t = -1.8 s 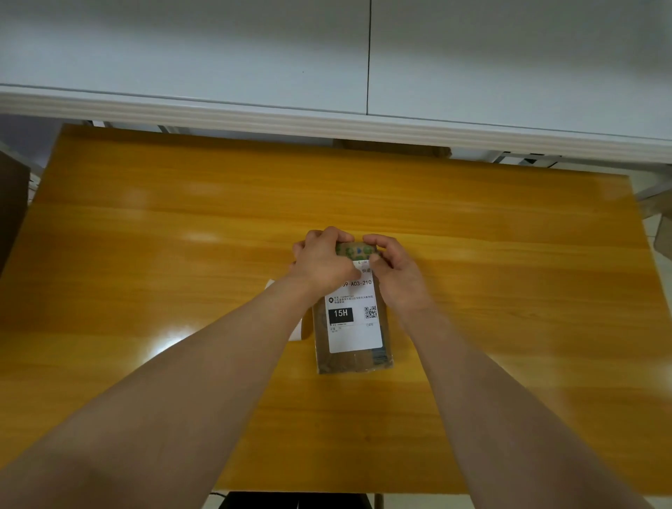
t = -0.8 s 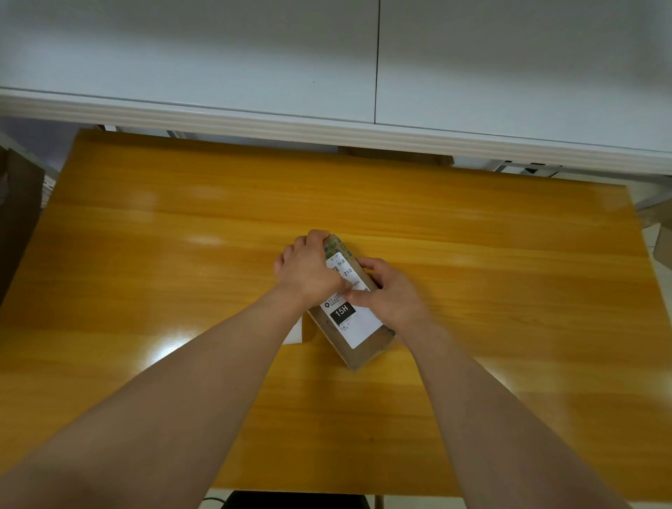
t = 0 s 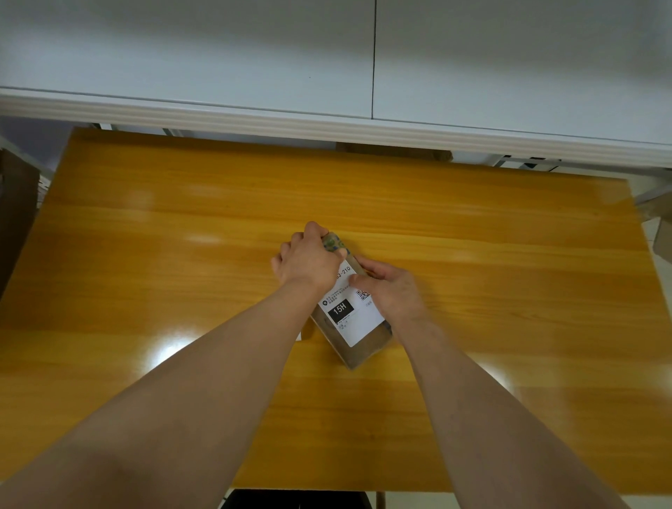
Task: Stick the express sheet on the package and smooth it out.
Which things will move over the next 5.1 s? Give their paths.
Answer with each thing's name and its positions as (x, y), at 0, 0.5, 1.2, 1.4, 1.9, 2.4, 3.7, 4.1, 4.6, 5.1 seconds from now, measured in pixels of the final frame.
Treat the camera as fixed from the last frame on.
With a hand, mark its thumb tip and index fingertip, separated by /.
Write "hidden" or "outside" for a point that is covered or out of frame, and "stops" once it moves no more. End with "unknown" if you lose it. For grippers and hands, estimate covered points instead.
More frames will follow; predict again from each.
brown cardboard package with shipping label: (341, 298) (339, 304) (343, 299) (342, 299) (341, 293) (339, 293) (340, 290) (340, 290) (337, 294) (352, 307)
white label backing paper: (298, 336) (298, 336) (298, 336) (298, 336) (298, 336) (298, 336) (298, 336) (298, 336) (297, 364) (296, 385)
left hand: (341, 245)/(322, 230) (355, 296)/(326, 231) (361, 285)/(321, 231) (361, 271)/(319, 233) (375, 289)/(358, 226) (368, 286)/(370, 256) (374, 297)/(371, 260) (376, 291)/(369, 255) (369, 281)/(329, 245) (359, 273)/(319, 260)
right hand: (348, 282)/(349, 260) (350, 310)/(359, 273) (364, 286)/(361, 264) (369, 280)/(359, 265) (361, 293)/(381, 264) (372, 292)/(375, 268) (392, 291)/(377, 265) (397, 284)/(380, 265) (390, 284)/(410, 284) (368, 292)/(399, 258)

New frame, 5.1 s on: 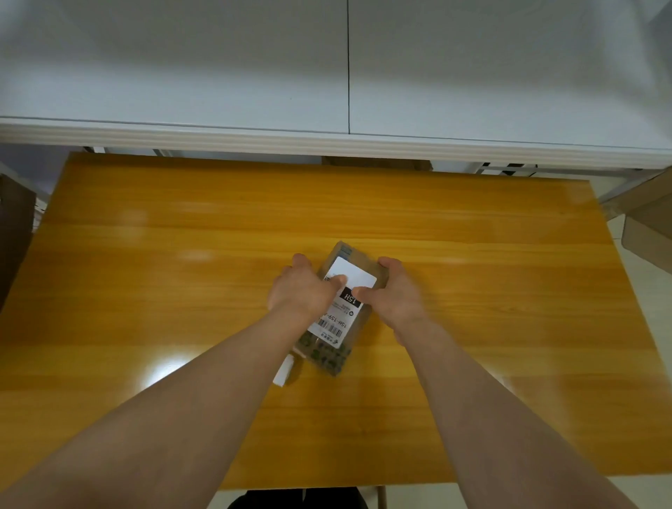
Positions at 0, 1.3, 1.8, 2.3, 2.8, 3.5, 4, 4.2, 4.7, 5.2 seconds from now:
brown cardboard package with shipping label: (339, 307) (350, 318) (345, 319) (346, 320) (349, 317) (342, 304) (341, 306) (339, 306) (343, 307) (342, 311)
white label backing paper: (282, 368) (268, 388) stops
left hand: (344, 274)/(306, 265) (345, 264)/(340, 251) (351, 299)/(356, 250) (353, 280)/(357, 255) (346, 266)/(357, 255) (336, 283)/(332, 226) (345, 279)/(340, 241) (339, 262)/(341, 240) (343, 258)/(331, 239) (355, 310)/(334, 241)
right hand: (353, 292)/(381, 260) (357, 266)/(361, 253) (352, 310)/(367, 256) (361, 279)/(363, 258) (365, 268)/(363, 250) (340, 293)/(353, 266) (334, 288)/(341, 269) (341, 277)/(333, 265) (343, 270)/(342, 270) (353, 330)/(356, 279)

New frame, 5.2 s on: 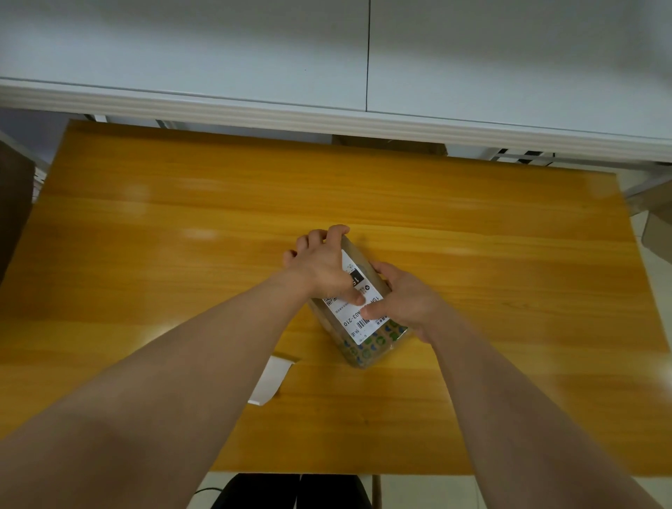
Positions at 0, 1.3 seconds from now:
left hand: (364, 300)/(344, 227) (378, 300)/(351, 232)
right hand: (362, 320)/(365, 267) (384, 310)/(372, 270)

